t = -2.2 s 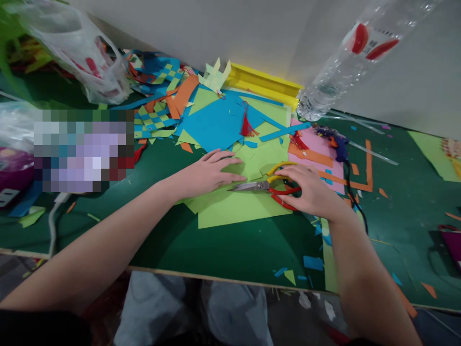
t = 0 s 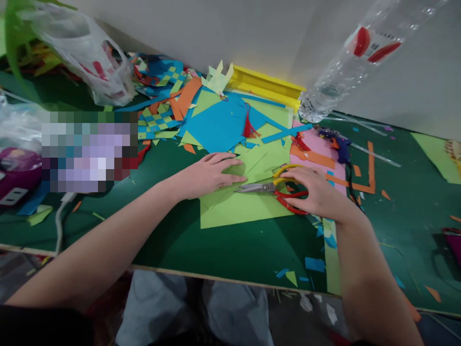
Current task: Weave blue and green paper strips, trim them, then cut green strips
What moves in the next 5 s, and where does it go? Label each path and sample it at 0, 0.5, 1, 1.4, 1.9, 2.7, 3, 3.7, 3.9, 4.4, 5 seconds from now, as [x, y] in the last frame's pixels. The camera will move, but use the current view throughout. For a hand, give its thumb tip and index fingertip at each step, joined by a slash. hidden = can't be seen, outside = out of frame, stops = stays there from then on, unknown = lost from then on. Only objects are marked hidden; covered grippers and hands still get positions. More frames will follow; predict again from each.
scissors with red and yellow handles: [274, 187] [272, 188] [269, 190] [266, 191] [263, 192] [256, 195] [251, 195] [245, 199] [244, 199] [240, 205] [255, 197]
right hand: [283, 198]/[279, 181] [280, 199]/[276, 181] [277, 201]/[273, 182] [276, 201]/[273, 184] [272, 202]/[270, 183] [264, 204]/[261, 186] [258, 206]/[257, 188] [253, 209]/[249, 191] [253, 210]/[249, 191] [251, 214]/[246, 195] [263, 207]/[264, 190]

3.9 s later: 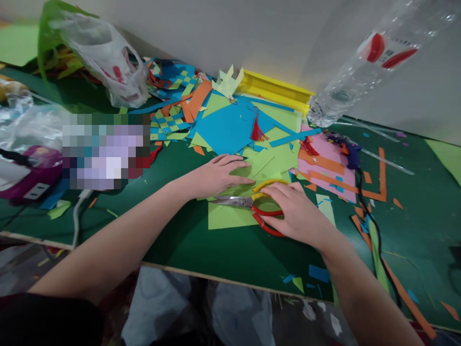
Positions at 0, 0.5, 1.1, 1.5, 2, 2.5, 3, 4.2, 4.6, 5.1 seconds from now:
scissors with red and yellow handles: [252, 202] [248, 207] [263, 200] [261, 200] [258, 201] [257, 203] [261, 202] [258, 201] [253, 202] [253, 202]
left hand: [231, 182]/[251, 182] [231, 180]/[252, 182] [238, 176]/[250, 170] [239, 176]/[250, 170] [239, 177]/[250, 169] stops
right hand: [261, 213]/[257, 194] [259, 217]/[254, 198] [270, 211]/[272, 194] [268, 210]/[269, 193] [267, 212]/[267, 193] [265, 213]/[266, 194] [269, 212]/[268, 194] [267, 213]/[267, 194] [261, 214]/[261, 197] [261, 213]/[261, 195]

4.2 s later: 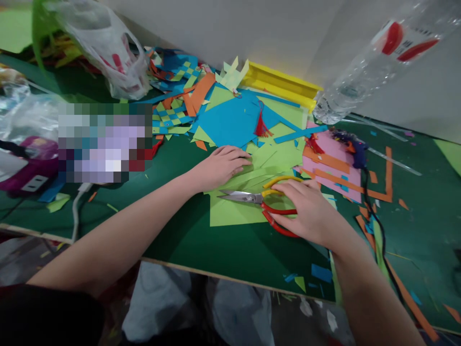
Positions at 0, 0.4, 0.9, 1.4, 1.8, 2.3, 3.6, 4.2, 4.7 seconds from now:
left hand: [243, 168]/[251, 166] [244, 170]/[251, 165] [244, 172]/[252, 163] [236, 166]/[248, 162] [235, 168]/[247, 165] [250, 189]/[252, 173] [253, 171]/[267, 177] [255, 181]/[274, 181] [245, 177]/[258, 174]

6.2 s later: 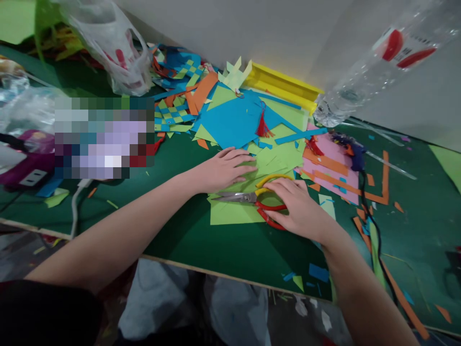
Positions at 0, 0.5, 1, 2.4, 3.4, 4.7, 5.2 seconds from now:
scissors with red and yellow handles: [256, 198] [253, 200] [248, 208] [312, 164] [314, 165] [313, 164] [324, 170]
long light green paper strip: [249, 183] [249, 183] [249, 183] [246, 161] [248, 164] stops
left hand: [245, 180]/[256, 169] [244, 179]/[256, 170] [245, 180]/[256, 169] [231, 160]/[232, 160] [240, 176]/[238, 164] [235, 165]/[240, 160] unknown
right hand: [264, 209]/[262, 189] [263, 209]/[259, 191] [261, 217]/[254, 198] [310, 176]/[326, 168] [311, 174]/[319, 164] [305, 174]/[309, 168] [299, 175]/[300, 161]

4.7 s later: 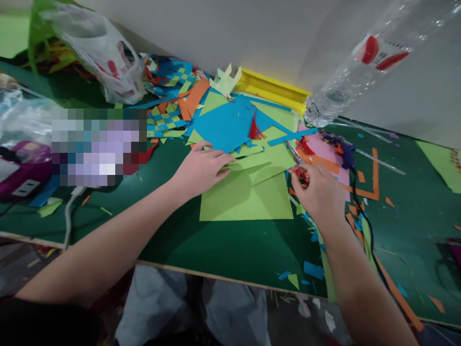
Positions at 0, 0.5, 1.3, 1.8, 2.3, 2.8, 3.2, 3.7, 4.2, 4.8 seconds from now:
scissors with red and yellow handles: [301, 163] [310, 169] stops
long light green paper strip: [239, 164] [241, 166] [243, 170] [257, 164] [258, 164] [257, 166] [254, 166] [254, 168] [259, 163] [267, 164]
right hand: [296, 174]/[300, 167] [289, 174]/[290, 161] [245, 159]/[248, 165] [261, 155]/[260, 151] [262, 157]/[261, 146] [260, 158]/[257, 149] [266, 153]/[259, 154] [269, 153]/[262, 155] [277, 150]/[272, 151] [253, 162]/[250, 165]

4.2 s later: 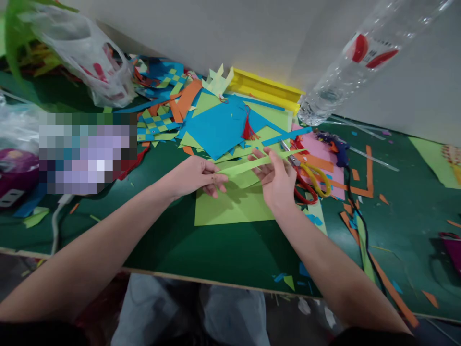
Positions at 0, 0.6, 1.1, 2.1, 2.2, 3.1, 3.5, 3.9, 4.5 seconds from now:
long light green paper strip: [252, 164] [260, 166] [266, 170] [250, 169] [249, 169] [241, 170] [239, 167] [240, 152] [198, 156]
left hand: [232, 182]/[225, 186] [233, 187]/[216, 191] [232, 197]/[226, 193] [231, 185]/[225, 196] [229, 185]/[224, 195] [221, 184]/[215, 193] [219, 179]/[213, 188] [209, 151]/[200, 160] [168, 108]/[156, 128]
right hand: [270, 151]/[265, 152] [245, 164]/[243, 167] [243, 167]/[242, 167] [259, 154]/[253, 160] [262, 152]/[256, 158] [273, 147]/[270, 156] [280, 145]/[274, 153] [284, 145]/[280, 152] [232, 192]/[233, 187]

